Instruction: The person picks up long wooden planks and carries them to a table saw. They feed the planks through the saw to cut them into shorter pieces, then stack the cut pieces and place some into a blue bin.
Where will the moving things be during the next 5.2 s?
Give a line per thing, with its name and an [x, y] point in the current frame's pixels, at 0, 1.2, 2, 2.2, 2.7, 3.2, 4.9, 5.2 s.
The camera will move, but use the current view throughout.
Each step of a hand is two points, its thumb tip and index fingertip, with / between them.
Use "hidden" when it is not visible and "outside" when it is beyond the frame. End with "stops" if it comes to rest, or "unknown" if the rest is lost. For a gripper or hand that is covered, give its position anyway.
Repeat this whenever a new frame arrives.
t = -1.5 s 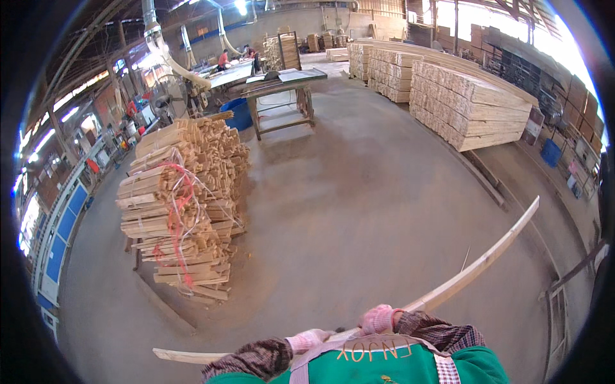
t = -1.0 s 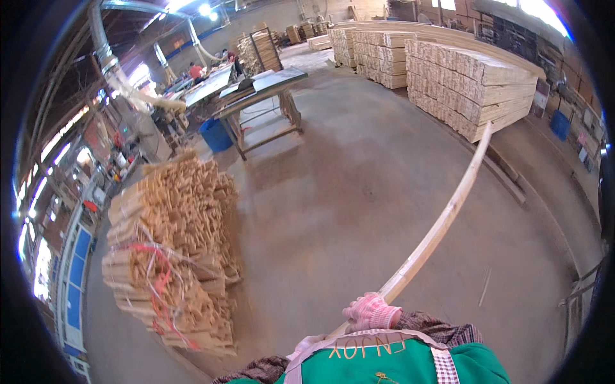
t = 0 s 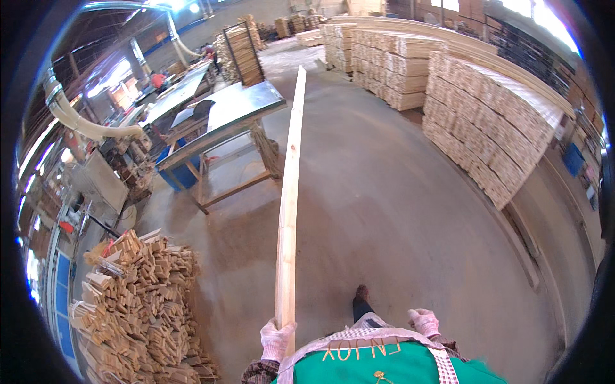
long wooden planks: [286, 245] [261, 109] [256, 100] [255, 102] [251, 92] [248, 92] [250, 100] [252, 107]
left hand: [294, 322]/[285, 320] [269, 123]/[257, 128] [263, 111]/[252, 111] [265, 111]/[253, 110] [260, 95]/[251, 95] [252, 94]/[244, 95] [255, 101]/[244, 100] [257, 103]/[249, 102]
right hand: [411, 311]/[410, 316] [353, 126]/[355, 127] [286, 84]/[285, 86] [269, 87]/[265, 88] [260, 82]/[255, 83] [262, 78]/[260, 80] [250, 87]/[245, 86] [243, 82]/[244, 85]

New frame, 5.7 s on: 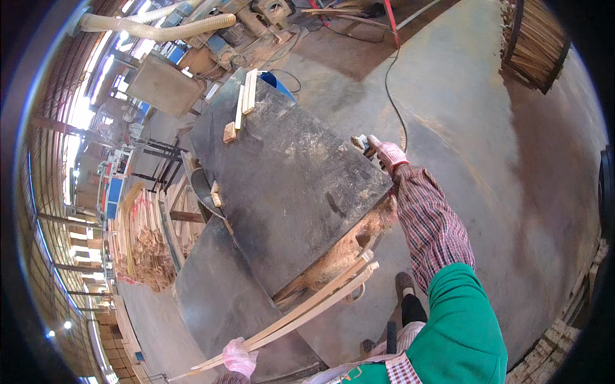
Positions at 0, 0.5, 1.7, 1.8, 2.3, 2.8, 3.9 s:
long wooden planks: [279, 329] [285, 332] [280, 317] [268, 330] [236, 344] [236, 348] [264, 358]
left hand: [258, 352]/[242, 342] [259, 352]/[244, 339] [264, 343]/[244, 330] [265, 340]/[246, 328] [249, 351]/[227, 336] [232, 360]/[222, 348] [226, 376]/[221, 368]
right hand: [369, 137]/[373, 152] [370, 144]/[370, 144] [362, 254]/[364, 235] [357, 252]/[367, 227] [265, 336]/[261, 318] [280, 336]/[274, 317] [253, 379]/[242, 362]

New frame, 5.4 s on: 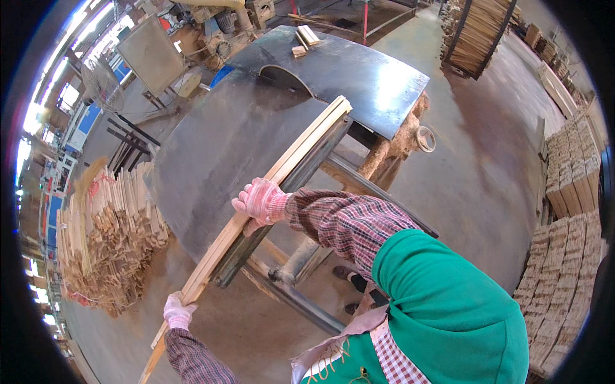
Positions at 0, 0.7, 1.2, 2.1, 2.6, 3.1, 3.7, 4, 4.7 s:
long wooden planks: [235, 226] [215, 211] [200, 198] [241, 252] [314, 247] [340, 244] [309, 250] [280, 243] [219, 189]
metal sliding saw table: [235, 158] [221, 145] [209, 140] [253, 187] [288, 198] [288, 198] [271, 191] [259, 185] [211, 141]
left hand: [197, 307]/[180, 294] [182, 288]/[166, 275] [170, 271]/[155, 260] [215, 301]/[201, 289] [338, 220]/[334, 212] [314, 285]/[297, 271] [316, 268]/[290, 243] [282, 268]/[253, 259] [218, 211]/[197, 205]
right hand: [250, 235]/[244, 202] [229, 213]/[223, 183] [213, 195]/[214, 171] [294, 219]/[280, 174] [340, 264]/[340, 216] [343, 269]/[343, 227] [316, 232]/[329, 217] [284, 220]/[297, 209] [223, 168]/[237, 164]

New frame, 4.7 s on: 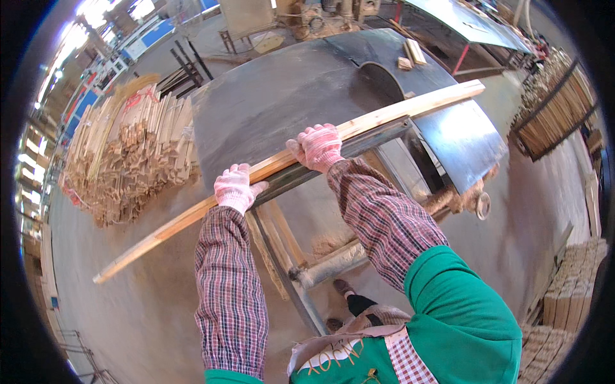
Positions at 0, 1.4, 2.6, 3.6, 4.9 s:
long wooden planks: [277, 163] [254, 248] [350, 279] [335, 293] [344, 155]
metal sliding saw table: [288, 110] [281, 169] [335, 258] [335, 258] [293, 142]
shorter wooden plank: hidden [302, 219] [297, 122] stops
left hand: [265, 185]/[244, 168] [231, 272]/[216, 261] [335, 308]/[327, 284] [233, 318]/[214, 300] [182, 260]/[172, 230]
right hand: [291, 144]/[305, 146] [339, 207]/[340, 183] [370, 277]/[365, 253] [356, 268]/[367, 264] [299, 162]/[311, 160]

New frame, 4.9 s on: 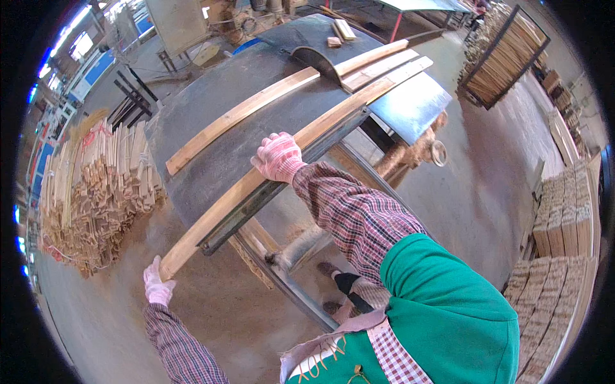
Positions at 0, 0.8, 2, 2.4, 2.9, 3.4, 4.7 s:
long wooden planks: [296, 144] [249, 167] [348, 129] [305, 118] [305, 131] [374, 206] [416, 266]
metal sliding saw table: [245, 144] [241, 135] [257, 150] [232, 130] [246, 126] [321, 180] [373, 228]
shorter wooden plank: [240, 112] [240, 112] [240, 112] [240, 112] [240, 112] [344, 186] hidden
left hand: [174, 284]/[156, 257] [162, 276]/[154, 248] [272, 186]/[271, 169] [238, 153]/[241, 145] [243, 162]/[243, 157] [293, 202]/[262, 177] [387, 317]/[358, 304]
right hand: [255, 161]/[266, 156] [248, 154]/[258, 150] [269, 175]/[278, 171] [241, 148]/[258, 142] [252, 162]/[261, 155] [322, 249]/[329, 240] [459, 230]/[442, 219]

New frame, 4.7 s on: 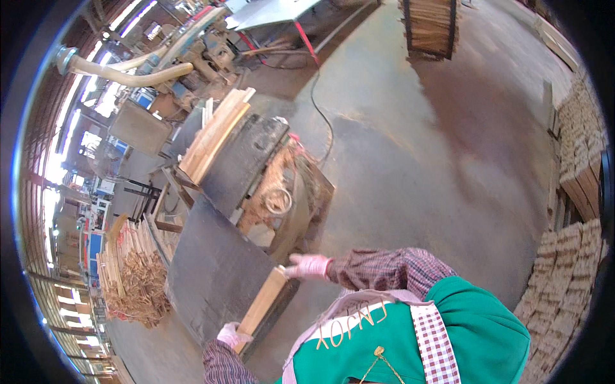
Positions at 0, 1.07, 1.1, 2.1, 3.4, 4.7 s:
long wooden planks: [261, 303] [254, 151] [253, 150] [254, 164] [251, 145] [254, 135]
left hand: [252, 340]/[239, 326] [243, 177]/[229, 174] [245, 170]/[228, 174] [261, 151]/[255, 170] [249, 133]/[254, 157] [249, 136]/[248, 165]
right hand: [284, 273]/[292, 258] [296, 128]/[288, 119] [295, 128]/[288, 121] [255, 125]/[249, 128] [256, 112]/[242, 122] [277, 100]/[270, 120]

